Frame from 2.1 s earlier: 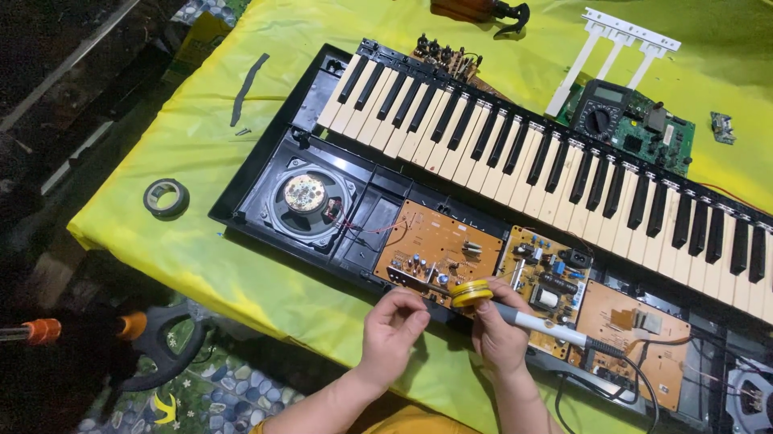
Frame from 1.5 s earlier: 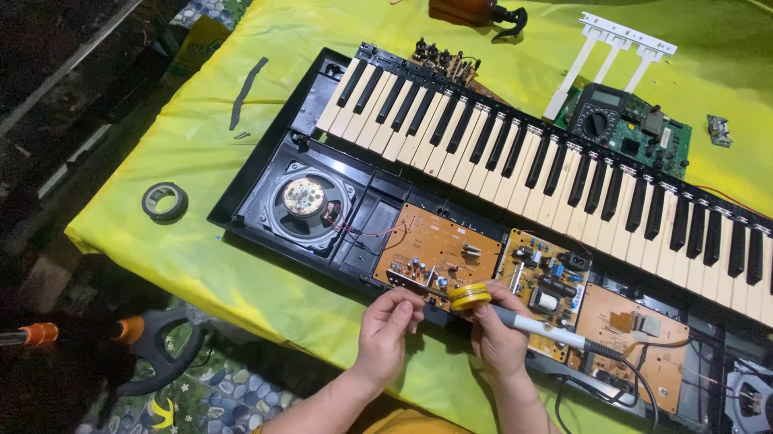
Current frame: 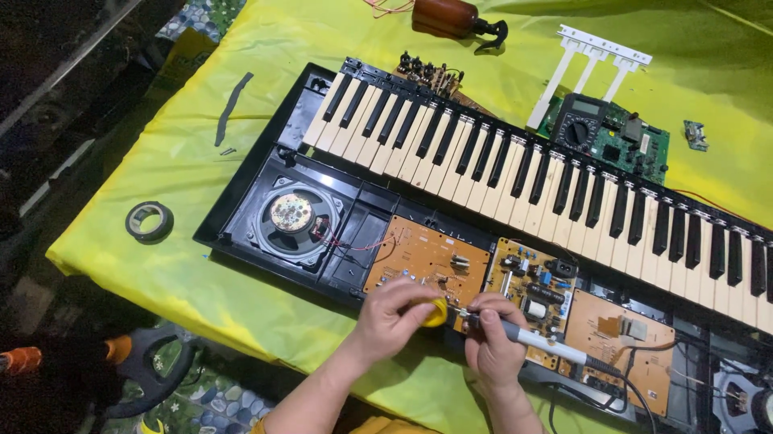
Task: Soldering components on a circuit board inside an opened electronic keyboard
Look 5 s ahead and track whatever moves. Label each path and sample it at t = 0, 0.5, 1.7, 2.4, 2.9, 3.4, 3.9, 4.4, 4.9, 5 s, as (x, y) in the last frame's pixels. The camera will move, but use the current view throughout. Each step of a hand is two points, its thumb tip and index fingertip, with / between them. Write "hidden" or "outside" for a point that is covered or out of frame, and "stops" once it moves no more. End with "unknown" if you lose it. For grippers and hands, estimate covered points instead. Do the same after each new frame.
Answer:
yellow solder wire spool: (434, 312) (396, 278) (399, 281) (398, 280) (396, 281) (398, 283) (399, 285) (396, 286) (394, 268) (395, 265)
grey and white soldering iron: (522, 335) (511, 323) (508, 317) (508, 322) (511, 341) (484, 344) (475, 346) (498, 332) (505, 325) (506, 325)
left hand: (429, 304)/(437, 293) (397, 273)/(403, 263) (401, 274)/(407, 266) (400, 275)/(407, 264) (398, 277)/(405, 268) (400, 278)/(407, 270) (400, 280)/(408, 270) (397, 282)/(407, 276) (396, 260)/(405, 258) (397, 255)/(406, 254)
right hand: (485, 311)/(483, 308) (473, 310)/(483, 293) (475, 307)/(478, 291) (475, 312)/(479, 297) (479, 327)/(485, 317) (454, 324)/(461, 314) (445, 327)/(453, 314) (467, 319)/(471, 307) (473, 313)/(476, 301) (472, 313)/(476, 301)

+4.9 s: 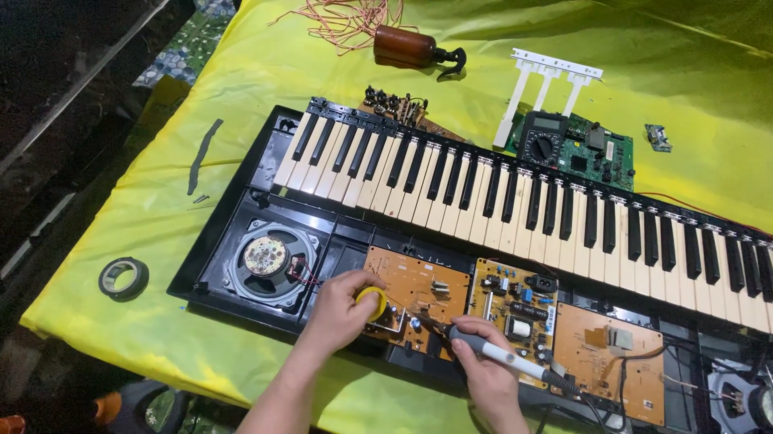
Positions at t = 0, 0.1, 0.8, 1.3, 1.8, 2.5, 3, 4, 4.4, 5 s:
grey and white soldering iron: (488, 348) (489, 349) (491, 348) (485, 353) (475, 363) (491, 350) (491, 350) (473, 368) (463, 374) (469, 373)
right hand: (455, 339)/(457, 327) (455, 339)/(458, 326) (456, 341)/(459, 326) (452, 344)/(454, 331) (442, 347)/(445, 335) (458, 339)/(461, 328) (458, 339)/(460, 328) (443, 355)/(447, 344) (430, 357)/(437, 344) (437, 355)/(441, 344)

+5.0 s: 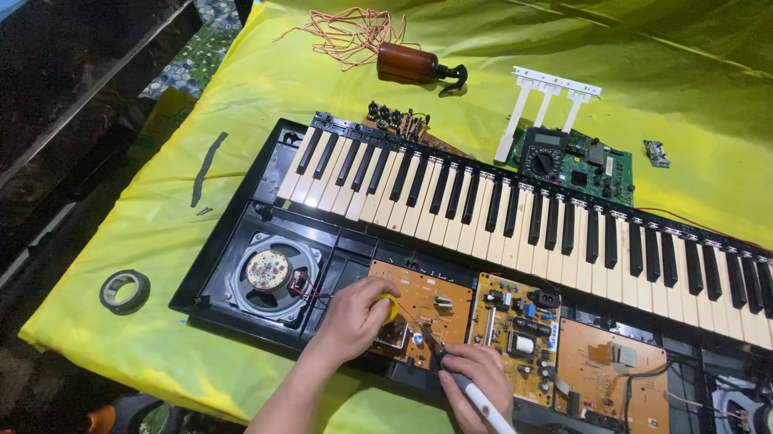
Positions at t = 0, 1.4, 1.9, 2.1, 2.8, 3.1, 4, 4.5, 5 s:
yellow solder wire spool: (386, 309) (386, 308) (444, 366) (446, 370) (441, 370) (441, 380) (438, 371) (387, 315) (383, 306)
grey and white soldering iron: (471, 389) (495, 379) (509, 392) (512, 393) (517, 395) (515, 395) (503, 397) (511, 377) (489, 365)
left hand: (384, 298)/(397, 293) (395, 314)/(398, 297) (455, 395)/(458, 351) (453, 400)/(461, 354) (454, 395)/(455, 352) (454, 405)/(456, 364) (455, 396)/(447, 354) (401, 327)/(390, 295) (388, 318)/(388, 287)
right hand: (439, 370)/(443, 359) (457, 362)/(463, 353) (468, 371)/(473, 357) (472, 371)/(474, 358) (481, 365)/(482, 364) (475, 375)/(479, 359) (476, 377)/(476, 378) (481, 357)/(485, 343) (462, 358)/(463, 340)

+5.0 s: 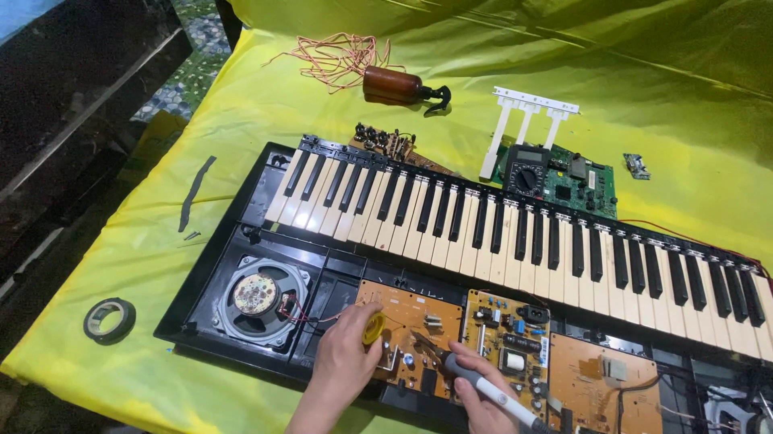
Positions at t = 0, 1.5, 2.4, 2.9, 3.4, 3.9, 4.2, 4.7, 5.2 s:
yellow solder wire spool: (373, 328) (376, 329) (378, 331) (382, 329) (387, 333) (390, 333) (391, 332) (373, 332) (441, 396)
grey and white soldering iron: (482, 385) (486, 378) (492, 377) (490, 378) (494, 378) (494, 378) (494, 379) (528, 409) (512, 415)
left hand: (379, 339)/(378, 308) (383, 341)/(381, 309) (384, 344)/(384, 312) (388, 342)/(387, 311) (394, 347)/(393, 313) (398, 343)/(398, 316) (400, 343)/(398, 314) (395, 347)/(382, 313) (456, 420)/(455, 376)
right hand: (455, 379)/(455, 360) (462, 373)/(465, 352) (471, 370)/(473, 347) (466, 374)/(467, 349) (472, 371)/(472, 352) (471, 373)/(471, 353) (470, 373)/(469, 353) (486, 385)/(497, 371) (479, 401)/(479, 378)

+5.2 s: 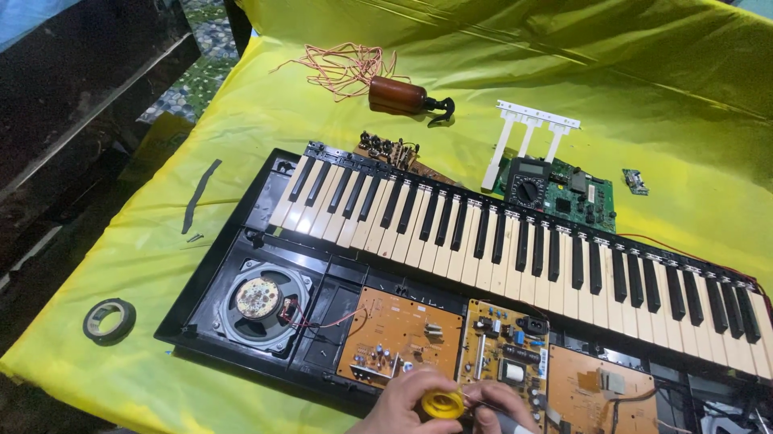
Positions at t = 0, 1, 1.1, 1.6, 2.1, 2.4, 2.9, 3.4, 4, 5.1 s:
yellow solder wire spool: (442, 404) (444, 415) (443, 413) (420, 381) (453, 422) (452, 421) (431, 405) (390, 363) (412, 369) (415, 362)
grey and white soldering iron: (512, 426) (521, 425) (518, 425) (517, 413) (512, 422) (515, 425) (522, 415) (545, 422) (509, 416) (503, 411)
left hand: (457, 429)/(456, 384) (448, 409)/(457, 391) (446, 406)/(455, 391) (427, 379)/(429, 365) (465, 413)/(467, 399) (465, 417)/(472, 394) (440, 396)/(447, 387) (395, 359)/(404, 344) (414, 371)/(421, 359) (419, 362)/(422, 353)
right hand: (479, 410)/(479, 387) (491, 406)/(485, 410) (489, 406)/(484, 411) (481, 400)/(485, 368) (474, 411)/(466, 398) (478, 411)/(472, 406) (496, 399)/(487, 399) (526, 402)/(502, 385) (464, 402)/(471, 377) (462, 397)/(467, 371)

